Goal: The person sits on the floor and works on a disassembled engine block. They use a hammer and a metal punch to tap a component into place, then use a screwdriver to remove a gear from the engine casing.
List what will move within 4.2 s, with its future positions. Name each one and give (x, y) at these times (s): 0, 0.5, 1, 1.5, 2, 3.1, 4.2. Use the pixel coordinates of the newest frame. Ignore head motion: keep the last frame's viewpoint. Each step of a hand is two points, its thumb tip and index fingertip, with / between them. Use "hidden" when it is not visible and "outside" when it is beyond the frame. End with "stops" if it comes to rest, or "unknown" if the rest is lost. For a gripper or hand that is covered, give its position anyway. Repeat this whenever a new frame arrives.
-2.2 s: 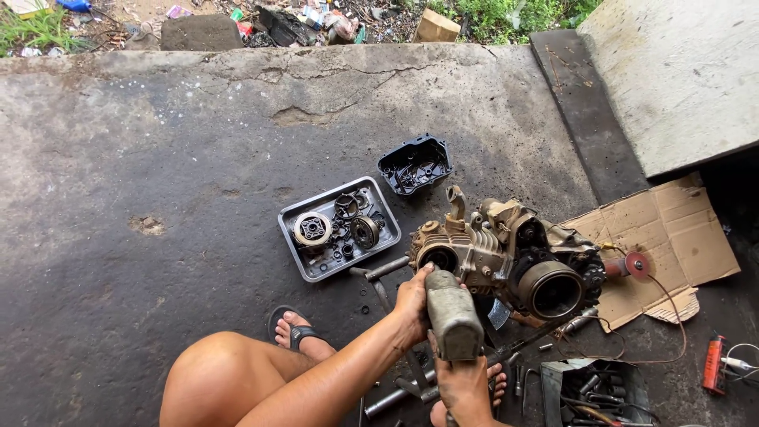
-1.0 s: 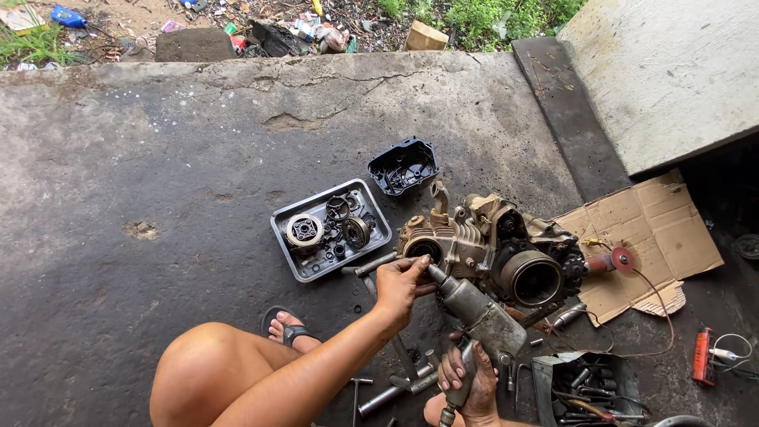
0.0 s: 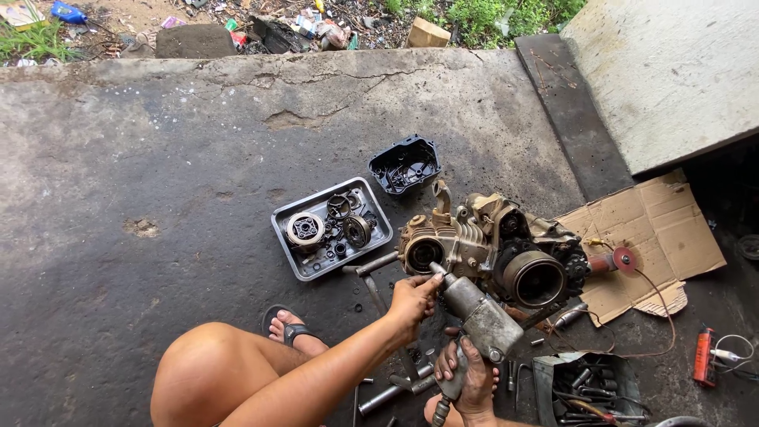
gray pneumatic impact wrench: (482, 320) (468, 312) (461, 304) (464, 307) (487, 314) (482, 306) (459, 295)
left hand: (437, 277)/(438, 283) (437, 258)/(437, 274) (433, 258)/(432, 269) (432, 260)/(431, 270) (440, 261)/(444, 261) (440, 267)/(441, 270) (429, 247)/(433, 263)
right hand: (467, 339)/(447, 330) (449, 339)/(443, 328) (440, 327)/(441, 339) (442, 335)/(438, 322) (485, 336)/(462, 331) (469, 327)/(450, 321) (450, 337)/(436, 316)

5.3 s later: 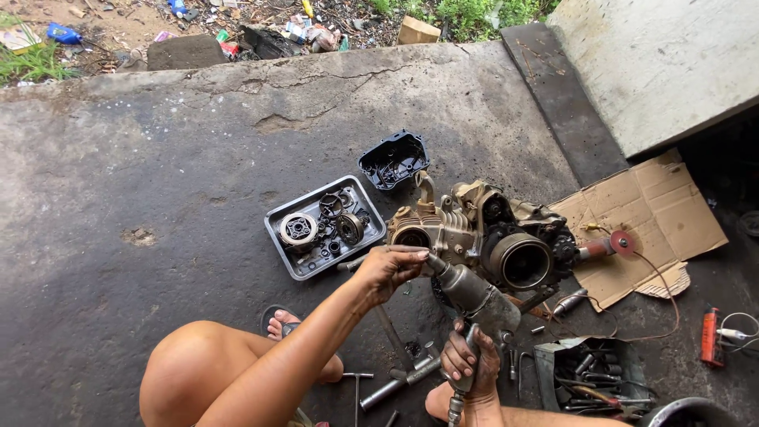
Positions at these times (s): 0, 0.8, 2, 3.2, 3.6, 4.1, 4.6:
gray pneumatic impact wrench: (478, 301) (474, 301) (551, 318) outside outside outside outside
small steel socket: (434, 261) (427, 257) (499, 265) (439, 222) (451, 249) hidden hidden
left hand: (421, 253)/(424, 252) (398, 231)/(402, 235) (506, 272)/(501, 254) (439, 213)/(435, 223) (451, 237)/(450, 241) (612, 344)/(602, 340) outside
right hand: (479, 329)/(460, 328) (472, 325)/(454, 325) (539, 346)/(517, 343) outside outside outside outside

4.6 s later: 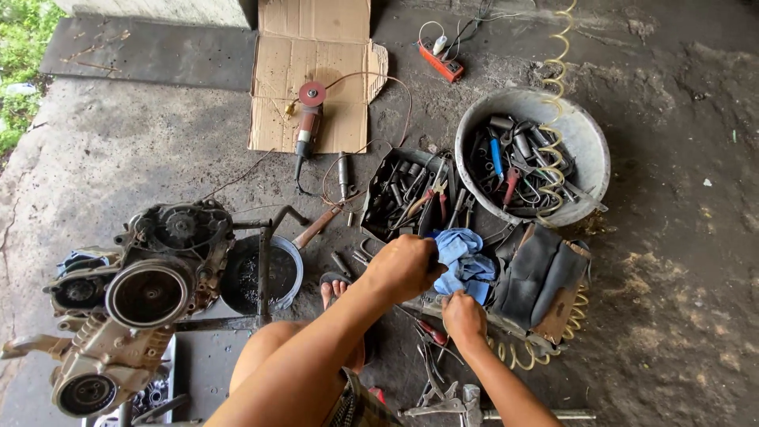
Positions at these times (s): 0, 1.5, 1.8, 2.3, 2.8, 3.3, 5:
left hand: (444, 268)/(426, 262) (403, 229)/(402, 235) (390, 198)/(388, 193) (384, 180)/(376, 179) (390, 125)/(382, 116) (348, 146)/(334, 116) unknown
right hand: (445, 298)/(460, 301) (397, 322)/(397, 314) (384, 306)/(385, 301) (398, 247)/(399, 238) (413, 214)/(412, 205) (415, 224)/(412, 217) (427, 225)/(426, 220)

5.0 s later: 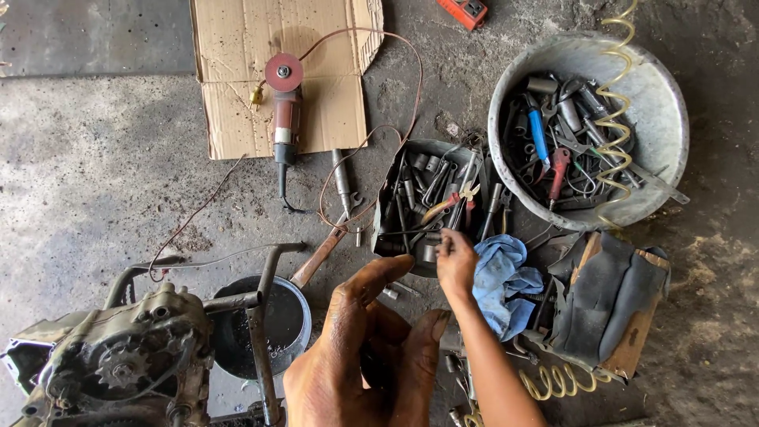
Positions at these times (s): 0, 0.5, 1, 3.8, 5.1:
blue rag: (503, 285) (468, 298) (438, 365) (447, 373) (447, 373)
right hand: (442, 240)/(440, 232) (470, 307)/(473, 299) (447, 343)/(449, 322) (520, 157)/(522, 153) outside

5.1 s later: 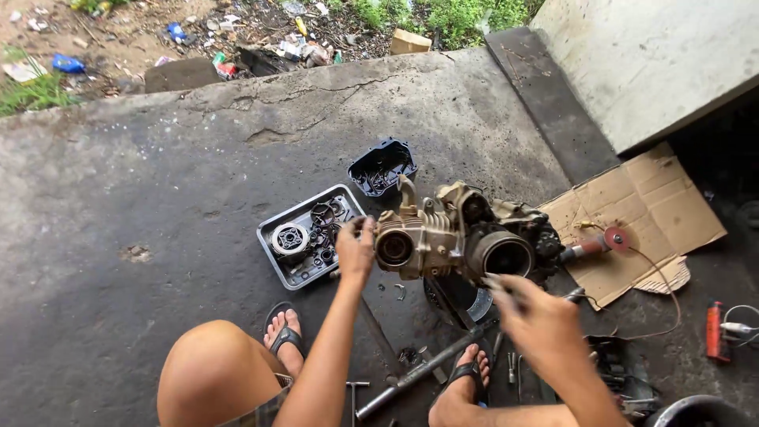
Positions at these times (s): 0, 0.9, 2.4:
small metal spanner: (498, 288) (402, 243) (393, 285)
right hand: (500, 296)/(506, 285) (394, 259)/(405, 259) (386, 302)/(391, 310)

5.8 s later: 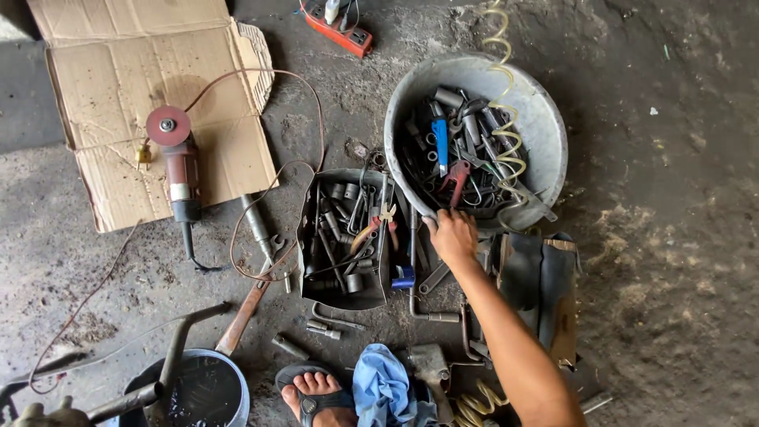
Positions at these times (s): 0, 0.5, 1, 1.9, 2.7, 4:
right hand: (431, 221)/(445, 217) (492, 189)/(486, 178) (480, 199)/(478, 191) outside outside outside

